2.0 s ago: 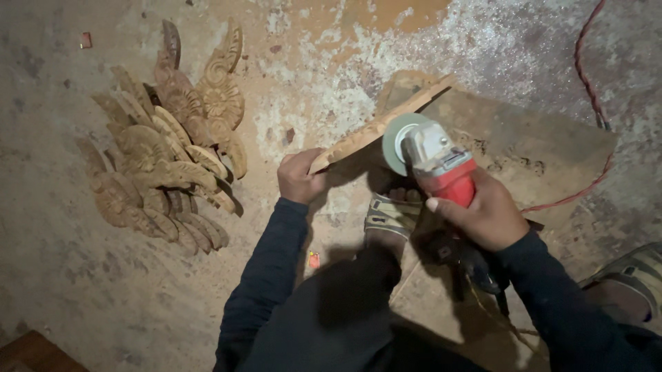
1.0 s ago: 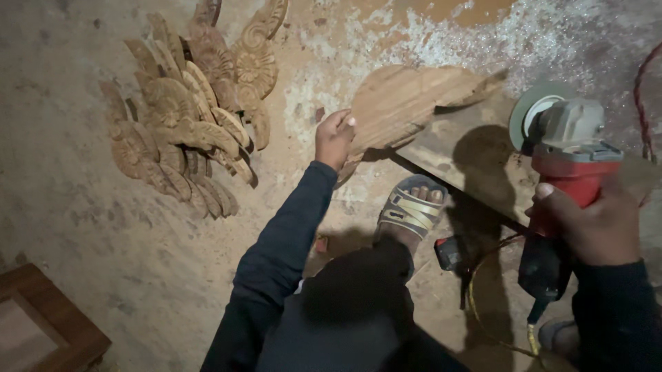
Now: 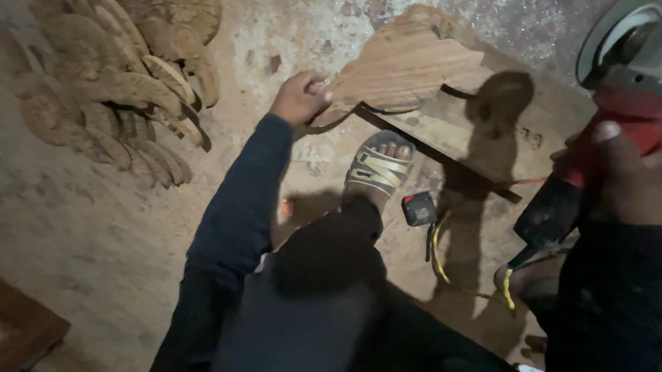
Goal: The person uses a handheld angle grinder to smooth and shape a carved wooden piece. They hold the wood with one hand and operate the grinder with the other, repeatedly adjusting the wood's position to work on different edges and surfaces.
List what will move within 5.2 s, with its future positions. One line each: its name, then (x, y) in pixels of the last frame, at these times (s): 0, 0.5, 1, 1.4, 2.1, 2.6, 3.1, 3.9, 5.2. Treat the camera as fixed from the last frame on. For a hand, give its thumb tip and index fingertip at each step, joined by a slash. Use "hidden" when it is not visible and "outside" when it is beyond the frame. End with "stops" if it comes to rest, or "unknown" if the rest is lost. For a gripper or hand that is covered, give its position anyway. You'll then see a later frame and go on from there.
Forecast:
red and black angle grinder: (617, 129) (626, 135) (625, 133) (624, 132) (622, 138) (561, 153) (463, 155) (497, 143) (546, 141)
carved wooden floral ornament: (405, 70) (407, 67) (406, 70) (412, 67) (415, 60) (418, 63) (399, 71) (409, 74) (426, 53)
left hand: (325, 97)/(323, 73) (325, 131)/(321, 98) (325, 134)/(321, 104) (340, 105)/(326, 86) (368, 75)/(357, 57) (368, 83)/(367, 60) (358, 93)/(369, 66) (357, 96)/(369, 70) (364, 86)/(374, 61)
right hand: (601, 132)/(600, 125) (634, 132)/(626, 114) (627, 127)/(612, 125) (621, 131)/(605, 130) (605, 140)/(618, 122) (524, 171)/(568, 135) (440, 178)/(492, 122) (474, 159)/(497, 132) (522, 149)/(546, 127)

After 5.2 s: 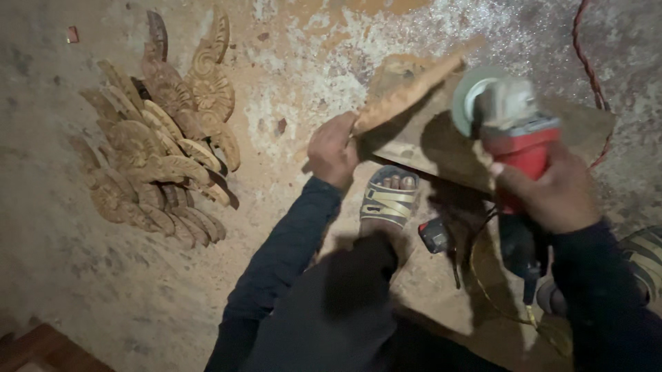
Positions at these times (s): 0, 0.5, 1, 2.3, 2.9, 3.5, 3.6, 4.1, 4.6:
red and black angle grinder: (521, 160) (628, 128) (645, 124) (596, 145) outside outside outside (639, 163) (639, 163)
carved wooden floral ornament: (403, 98) (423, 97) (426, 98) (473, 100) (473, 100) (464, 90) (460, 92) (429, 138) (356, 142)
left hand: (351, 136)/(354, 115) (417, 156)/(428, 136) (407, 180)/(404, 162) (507, 230)/(519, 206) (404, 84)/(412, 45) (391, 43)/(401, 17) (395, 41)/(398, 30) (363, 167)/(347, 148) (315, 217)/(310, 205)
right hand: (500, 171)/(520, 148) (596, 137)/(606, 116) (612, 131)/(615, 109) (585, 141)/(567, 131) outside/(658, 141) (636, 161)/(657, 171) (620, 167)/outside (589, 195)/(644, 191) (557, 200)/(617, 184)

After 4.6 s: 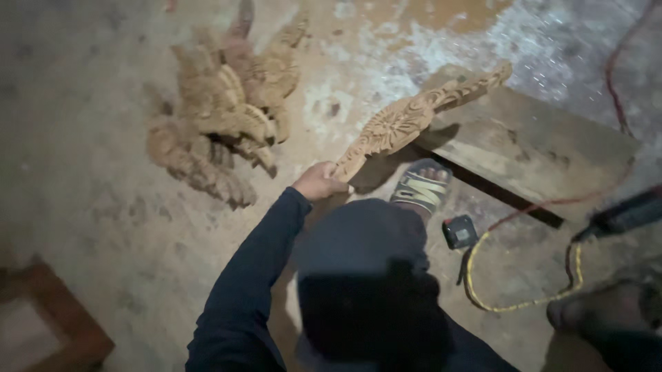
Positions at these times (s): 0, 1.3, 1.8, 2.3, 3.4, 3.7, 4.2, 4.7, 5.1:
carved wooden floral ornament: (398, 124) (273, 146) (198, 150) hidden hidden hidden hidden hidden hidden
carved wooden floral ornament: hidden hidden hidden hidden outside outside outside outside (563, 107)
left hand: (347, 189)/(342, 182) (296, 210)/(284, 199) (238, 170)/(240, 174) (314, 178)/(307, 170) (385, 245)/(389, 222) (364, 210)/(368, 184) (366, 237)/(389, 197) (514, 202)/(529, 164) (490, 190)/(487, 171)

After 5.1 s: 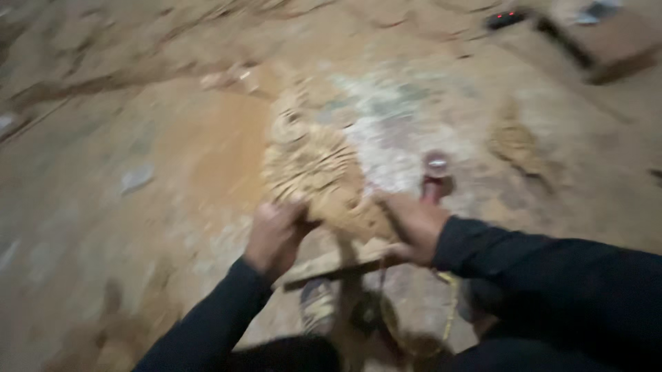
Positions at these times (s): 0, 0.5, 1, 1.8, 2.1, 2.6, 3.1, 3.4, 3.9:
carved wooden floral ornament: (312, 170) (285, 182) (273, 187) (281, 203) (295, 197) (314, 194) (315, 196) (311, 208) (300, 201)
left hand: (314, 214)/(309, 208) (283, 203)/(278, 197) (262, 207)/(253, 198) (267, 215)/(261, 205) (279, 211)/(273, 202) (293, 210)/(290, 196) (292, 206)/(289, 192) (283, 201)/(282, 191) (273, 197)/(268, 183)
right hand: (388, 250)/(379, 195) (465, 299)/(434, 268) (440, 299)/(421, 265) (435, 303)/(424, 269) (447, 298)/(428, 264) (457, 282)/(429, 253) (454, 277)/(432, 236) (458, 280)/(433, 239) (454, 277)/(437, 237)

